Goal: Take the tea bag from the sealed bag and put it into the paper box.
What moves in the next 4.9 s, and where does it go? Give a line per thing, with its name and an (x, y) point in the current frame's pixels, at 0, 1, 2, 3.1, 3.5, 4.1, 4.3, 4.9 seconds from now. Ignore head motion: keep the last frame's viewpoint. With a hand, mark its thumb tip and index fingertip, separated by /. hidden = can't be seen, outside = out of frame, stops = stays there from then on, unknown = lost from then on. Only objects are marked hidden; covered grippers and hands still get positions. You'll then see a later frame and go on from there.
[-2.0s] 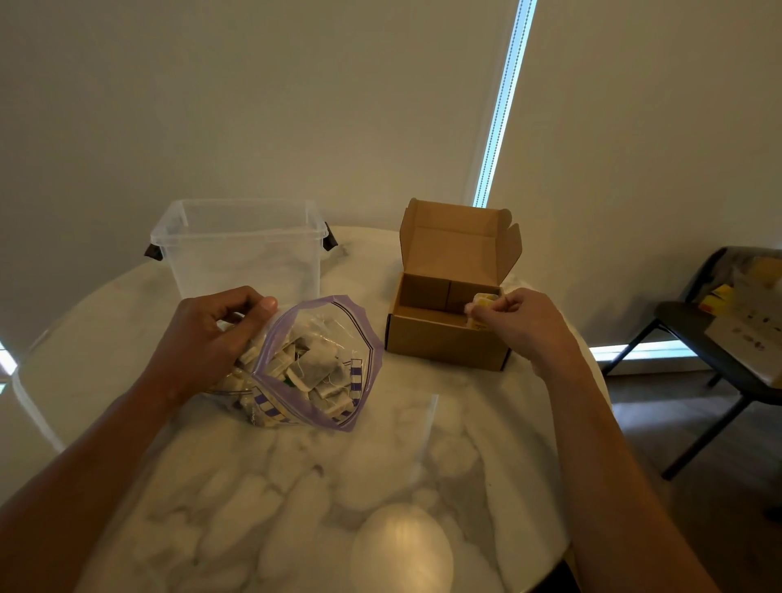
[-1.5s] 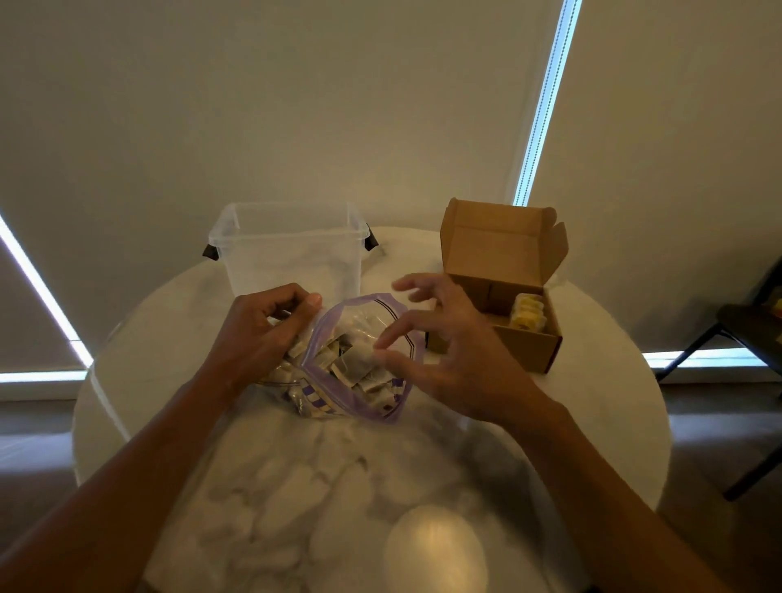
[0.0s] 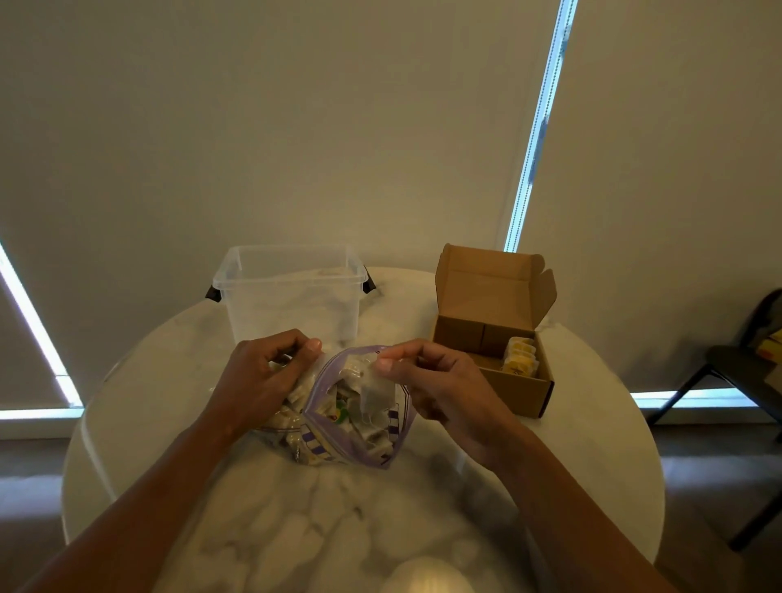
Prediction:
clear zip bag with purple seal: (342, 407) (346, 404) (348, 406) (320, 407) (323, 402) (339, 400) (336, 400) (332, 399)
tea bag with yellow tag: (378, 384) (503, 319) (519, 361) stops
left hand: (316, 341)/(315, 364) (313, 343)/(315, 364) (313, 343)/(316, 365) (311, 338)/(315, 353) stops
right hand: (385, 368)/(380, 366) (511, 298)/(516, 314) (524, 362)/(520, 355) (326, 419)/(317, 399) (337, 400)/(340, 392) (382, 369)/(370, 359) (365, 386)/(374, 365) (358, 381)/(364, 369)

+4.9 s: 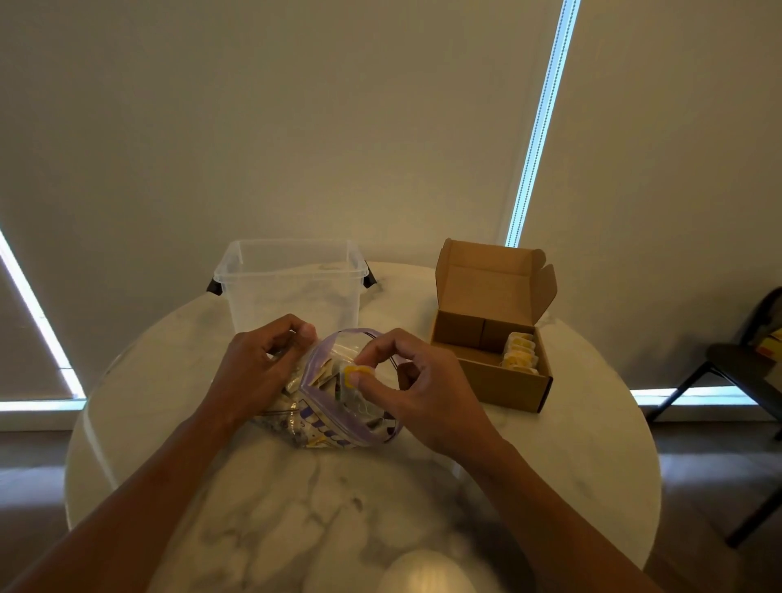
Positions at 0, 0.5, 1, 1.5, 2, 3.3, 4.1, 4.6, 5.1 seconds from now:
tea bag with yellow tag: (358, 379) (355, 373) (452, 318) (519, 347) (520, 353) (522, 364) stops
tea bag with yellow tag: hidden hidden hidden hidden hidden hidden (379, 365) (491, 324) (491, 339)
right hand: (358, 374)/(364, 362) (372, 362)/(369, 350) (470, 307)/(471, 300) (532, 332)/(530, 324) (526, 341)/(524, 340) (342, 382)/(331, 373) (388, 349)/(384, 335) (498, 310)/(496, 305) (495, 324)/(495, 322)

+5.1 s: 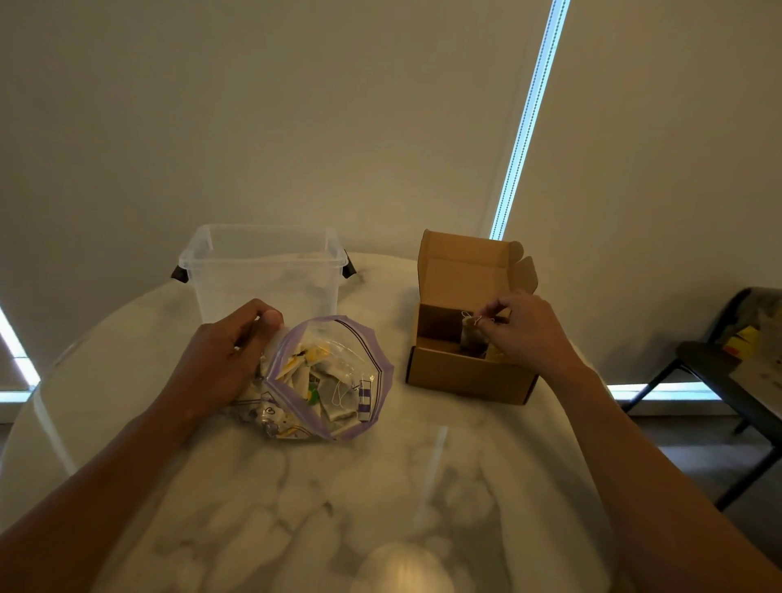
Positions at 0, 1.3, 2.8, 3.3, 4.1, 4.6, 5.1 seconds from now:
clear zip bag with purple seal: (318, 380) (317, 380) (305, 392) (314, 387) stops
tea bag with yellow tag: hidden hidden (335, 396) (366, 361) (379, 357) (474, 328) (473, 339)
right hand: (478, 319)/(477, 316) (396, 332)/(397, 323) (343, 371)/(336, 367) (382, 348)/(373, 335) (400, 345)/(391, 327) (479, 311)/(473, 305) (478, 320)/(471, 319)

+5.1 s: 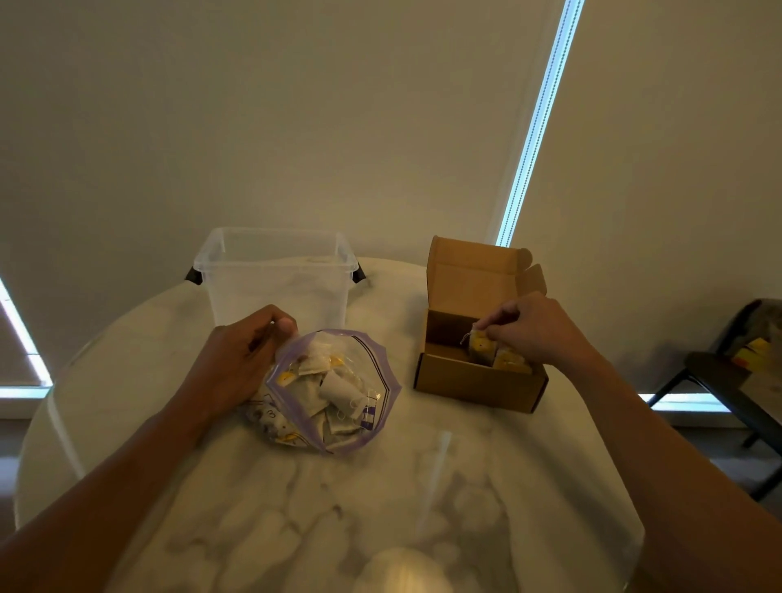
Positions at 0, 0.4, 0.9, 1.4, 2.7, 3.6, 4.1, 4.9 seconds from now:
clear zip bag with purple seal: (324, 391) (324, 393) (316, 393) (312, 394) (322, 395) (323, 394) (305, 394) (318, 394)
tea bag with yellow tag: (343, 393) (343, 393) (342, 397) (328, 410) (491, 330) (483, 342) (485, 350) (485, 350)
right hand: (487, 327)/(480, 326) (479, 323)/(476, 315) (336, 400)/(342, 379) (337, 408)/(339, 397) (504, 310)/(502, 304) (484, 340)/(487, 334) (325, 388)/(312, 374) (364, 356)/(357, 348)

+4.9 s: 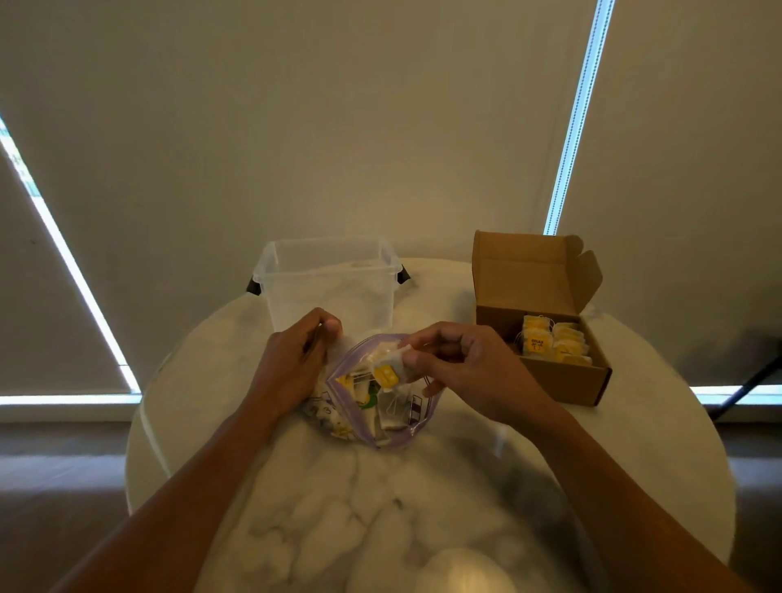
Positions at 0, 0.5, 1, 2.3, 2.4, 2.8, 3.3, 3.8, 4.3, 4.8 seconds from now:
clear zip bag with purple seal: (371, 393) (364, 393) (373, 391) (370, 391) (370, 390) (363, 394) (351, 396) (349, 386) (358, 379) (359, 378)
tea bag with yellow tag: (392, 370) (389, 398) (417, 350) (537, 339) stops
tea bag with yellow tag: hidden hidden hidden hidden hidden hidden hidden hidden (391, 360) (415, 345)
right hand: (414, 355)/(406, 347) (390, 383)/(395, 371) (426, 339)/(422, 334) (550, 331)/(548, 326) (548, 327)/(548, 318) (392, 367)/(393, 360) (366, 382)/(363, 358) (364, 365)/(362, 355) (411, 344)/(406, 327) (411, 339)/(418, 335)

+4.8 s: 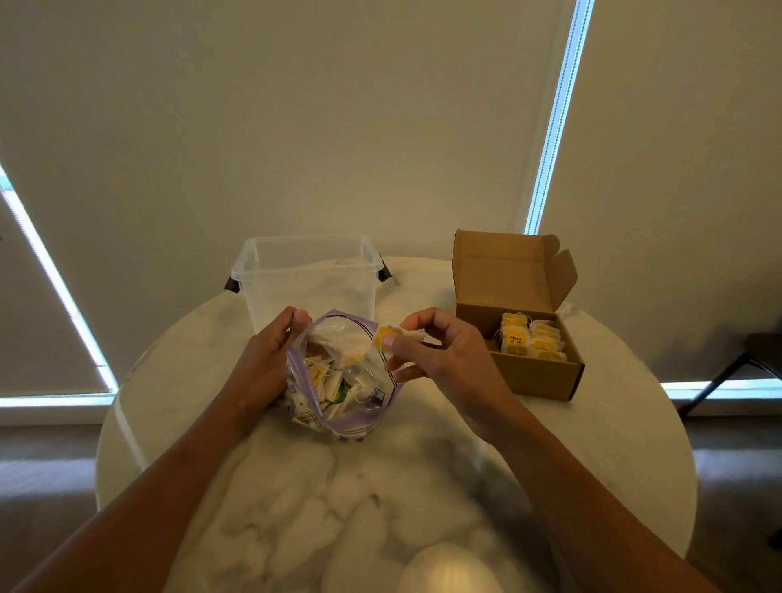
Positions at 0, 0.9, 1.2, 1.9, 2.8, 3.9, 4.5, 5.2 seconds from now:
clear zip bag with purple seal: (340, 375) (336, 377) (337, 377) (342, 382) (337, 395) (351, 391) stops
tea bag with yellow tag: (393, 341) (512, 319) (510, 339) hidden (514, 344) stops
tea bag with yellow tag: hidden hidden hidden hidden (330, 374) (419, 304) (455, 282) (525, 293)
left hand: (306, 324)/(310, 342) (311, 331)/(314, 343) (308, 325)/(310, 343) (310, 328)/(311, 345) (312, 312)/(317, 349) (321, 320)/(323, 349) stops
right hand: (389, 335)/(397, 332) (522, 309)/(523, 300) (510, 331)/(509, 325) (458, 326)/(459, 318) (356, 377)/(343, 360) (443, 290)/(412, 302) (468, 274)/(465, 262) (540, 281)/(530, 274)

